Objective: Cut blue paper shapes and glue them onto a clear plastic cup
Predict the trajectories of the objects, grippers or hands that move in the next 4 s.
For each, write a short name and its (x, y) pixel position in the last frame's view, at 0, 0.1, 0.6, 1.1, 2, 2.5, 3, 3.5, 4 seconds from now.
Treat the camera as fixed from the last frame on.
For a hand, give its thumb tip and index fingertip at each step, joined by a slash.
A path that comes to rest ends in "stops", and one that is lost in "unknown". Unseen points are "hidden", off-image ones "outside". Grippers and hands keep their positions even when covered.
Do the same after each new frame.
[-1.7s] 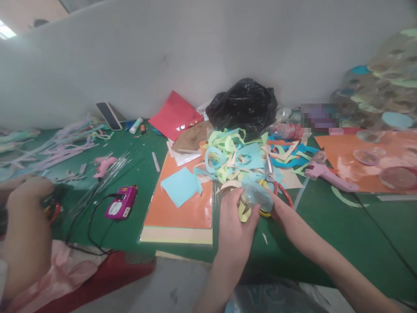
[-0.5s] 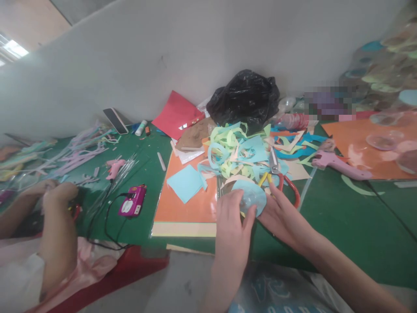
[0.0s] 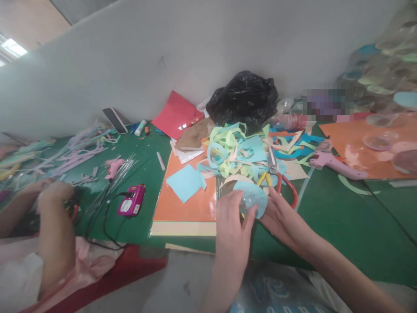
light blue paper disc with clear plastic cup piece: (251, 199) (252, 199) (252, 197) (252, 199) (245, 215) (246, 215) (242, 213) (281, 235) (278, 234)
left hand: (250, 207)/(244, 195) (249, 207)/(244, 194) (250, 204)/(245, 191) (252, 206)/(247, 194) (242, 216)/(241, 202) (244, 214)/(244, 202) (241, 216)/(239, 207) (282, 254)/(284, 235) (256, 241)/(260, 208)
right hand: (265, 184)/(241, 181) (265, 184)/(241, 181) (266, 183)/(242, 181) (263, 179)/(238, 177) (336, 191)/(305, 183) (388, 229)/(350, 215) (326, 228)/(309, 208) (278, 249)/(273, 223) (294, 242)/(274, 241)

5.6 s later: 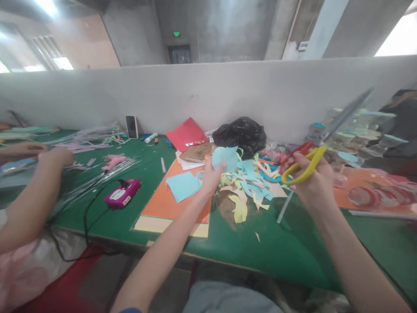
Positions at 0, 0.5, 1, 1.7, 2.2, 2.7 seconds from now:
scissors with yellow and red handles: (319, 150) (258, 184) stops
right hand: (295, 154)/(302, 158) (244, 180)/(256, 182) (240, 185)/(252, 187) unknown

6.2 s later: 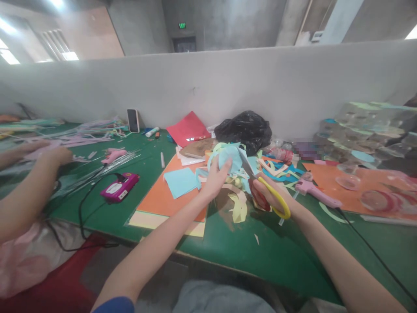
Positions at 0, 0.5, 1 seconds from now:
left hand: (232, 159)/(230, 155) (231, 159)/(229, 164) (230, 161)/(230, 160)

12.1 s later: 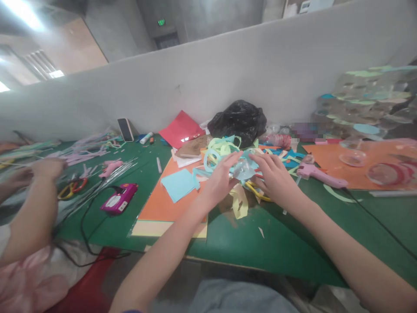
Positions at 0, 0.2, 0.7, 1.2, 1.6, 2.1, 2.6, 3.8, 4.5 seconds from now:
left hand: (241, 175)/(241, 156) (242, 176)/(244, 154) (239, 176)/(244, 162) (242, 172)/(240, 160) (241, 168)/(236, 161) (243, 169)/(235, 177) (242, 169)/(235, 177) (238, 165)/(231, 179) (232, 160)/(234, 162)
right hand: (251, 172)/(247, 158) (253, 172)/(247, 168) (254, 172)/(252, 176) (251, 170)/(264, 182) (251, 166)/(261, 178) (251, 165)/(259, 178) (253, 163)/(257, 176) (249, 164)/(253, 178) (246, 170)/(254, 180)

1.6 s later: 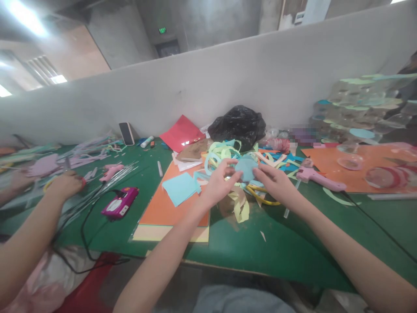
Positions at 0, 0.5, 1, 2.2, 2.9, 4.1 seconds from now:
pale yellow paper cutout: (241, 207) (241, 207) (241, 207) (241, 207) (241, 207) (235, 198)
left hand: (242, 172)/(237, 165) (244, 173)/(236, 181) (243, 172)/(237, 180) (239, 169)/(233, 182) (233, 164)/(235, 166) (231, 183)/(235, 190)

